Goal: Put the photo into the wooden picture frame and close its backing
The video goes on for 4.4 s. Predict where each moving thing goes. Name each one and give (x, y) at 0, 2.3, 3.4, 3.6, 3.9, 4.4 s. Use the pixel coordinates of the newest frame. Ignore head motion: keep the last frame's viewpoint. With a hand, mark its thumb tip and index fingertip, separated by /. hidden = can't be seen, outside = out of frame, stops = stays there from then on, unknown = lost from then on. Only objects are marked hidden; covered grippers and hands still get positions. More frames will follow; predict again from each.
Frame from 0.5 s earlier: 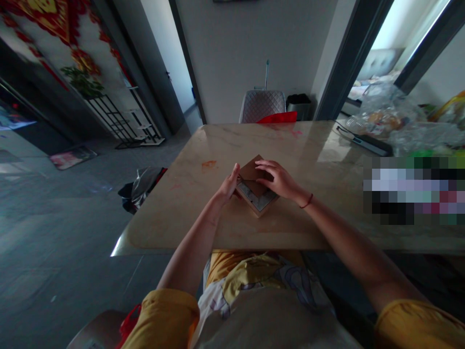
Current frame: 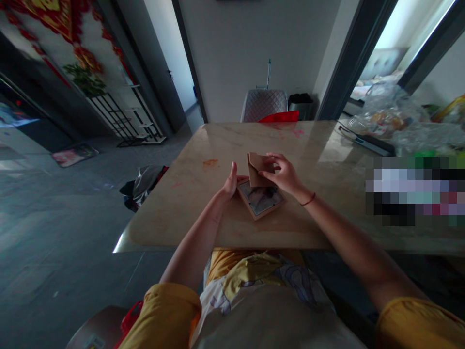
brown frame backing board: (262, 171) (260, 194) (256, 195) (256, 193) (260, 179) (262, 172)
right hand: (258, 173)/(262, 163) (262, 178)/(255, 177) (256, 183)/(256, 178) (251, 193)/(247, 177) (255, 182)/(256, 162) (257, 175)/(260, 157)

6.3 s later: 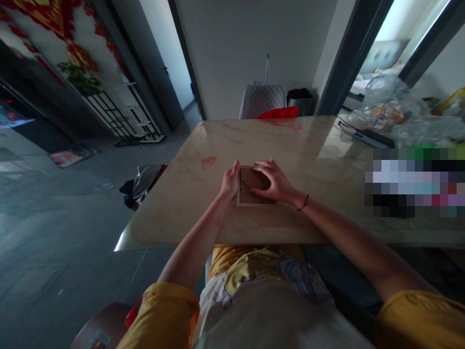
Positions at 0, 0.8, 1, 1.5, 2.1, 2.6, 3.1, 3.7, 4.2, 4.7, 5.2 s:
wooden picture frame with photo: (256, 187) (259, 180) (256, 177) (257, 177) (253, 168) (260, 176) stops
brown frame backing board: (256, 185) (259, 181) (257, 178) (257, 177) (256, 171) hidden hidden hidden hidden hidden hidden
left hand: (239, 160)/(248, 171) (250, 164)/(249, 160) (254, 170)/(246, 159) (251, 169)/(245, 160) (253, 171)/(245, 158) (256, 187)/(256, 154) (260, 177)/(254, 156) (249, 177)/(248, 165) (248, 172)/(249, 163) (245, 170)/(244, 173) (244, 170)/(244, 175)
right hand: (251, 192)/(249, 171) (262, 167)/(262, 162) (268, 160)/(271, 155) (265, 165)/(264, 160) (272, 157)/(269, 164) (265, 168)/(261, 168) unknown

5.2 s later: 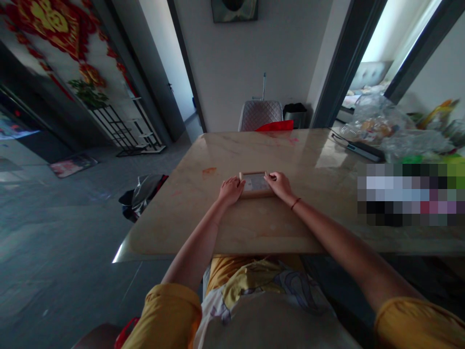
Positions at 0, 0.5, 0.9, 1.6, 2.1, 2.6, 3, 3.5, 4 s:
left hand: (244, 181)/(244, 186) (233, 178)/(234, 160) (237, 189)/(241, 173) (234, 181)/(234, 182) (233, 183)/(234, 183) (234, 184)/(236, 183) (250, 193)/(245, 183) (250, 199)/(245, 181) (239, 177)/(235, 183)
right hand: (264, 176)/(268, 180) (282, 173)/(273, 162) (277, 183)/(265, 169) (275, 182)/(277, 187) (275, 183)/(277, 187) (274, 181)/(277, 186) (270, 180)/(268, 184) (266, 183)/(264, 179) (272, 171)/(280, 185)

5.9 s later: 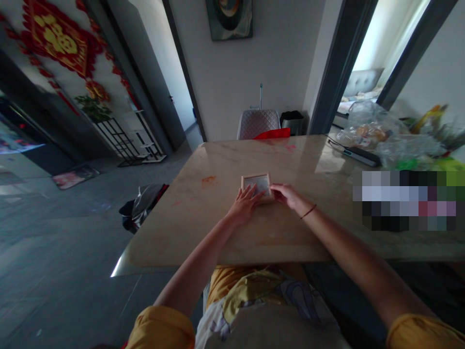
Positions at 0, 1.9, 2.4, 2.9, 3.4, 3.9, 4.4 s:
wooden picture frame with photo: (256, 187) (242, 193) (249, 194) (256, 191) (256, 193) stops
right hand: (267, 187)/(270, 188) (253, 188)/(247, 185) (255, 187)/(254, 193) (262, 182)/(264, 182) (264, 183)/(266, 181) (263, 186)/(264, 188) (265, 188)/(266, 191)

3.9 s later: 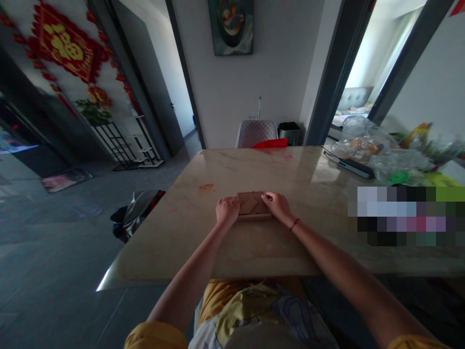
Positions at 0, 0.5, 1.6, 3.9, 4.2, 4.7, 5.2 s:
wooden picture frame with photo: (254, 206) (254, 205) (254, 206) (249, 196) (243, 200) stops
brown frame backing board: (254, 204) (254, 204) (254, 204) (251, 195) (245, 198) stops
left hand: (238, 200)/(238, 200) (238, 200)/(239, 195) (238, 199)/(239, 195) (255, 204)/(238, 185) (235, 191)/(240, 188) (238, 193)/(238, 184) (238, 192)/(236, 182)
right hand: (262, 196)/(262, 197) (263, 197)/(264, 201) (267, 194)/(265, 198) (258, 193)/(252, 189) (252, 197)/(245, 192) (255, 196)/(249, 190) (255, 195)/(248, 189)

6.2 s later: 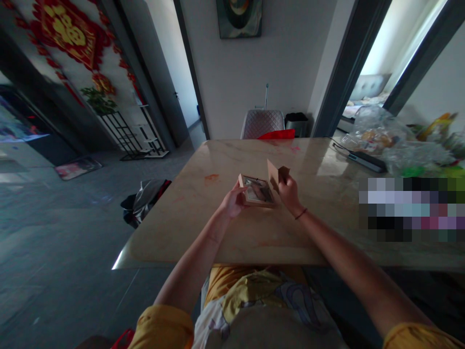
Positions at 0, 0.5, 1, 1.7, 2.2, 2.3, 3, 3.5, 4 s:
wooden picture frame with photo: (256, 192) (255, 192) (256, 192) (255, 191) (254, 181) (256, 181) (258, 180) (257, 182) (254, 184)
brown frame backing board: (275, 177) (283, 180) (283, 187) (287, 184) stops
left hand: (247, 189)/(246, 176) (246, 191)/(247, 177) (244, 192)/(247, 178) (244, 190)/(245, 175) (255, 189)/(246, 170) (260, 196)/(255, 174) (262, 199)/(264, 181) (263, 200)/(267, 187) (256, 194)/(254, 179)
right hand: (278, 175)/(274, 175) (293, 173)/(289, 176) (293, 177)/(291, 176) (286, 177)/(285, 175) (272, 176)/(261, 183) (272, 176)/(260, 183) (271, 181)/(265, 183) (273, 179)/(260, 185) (266, 180)/(258, 187)

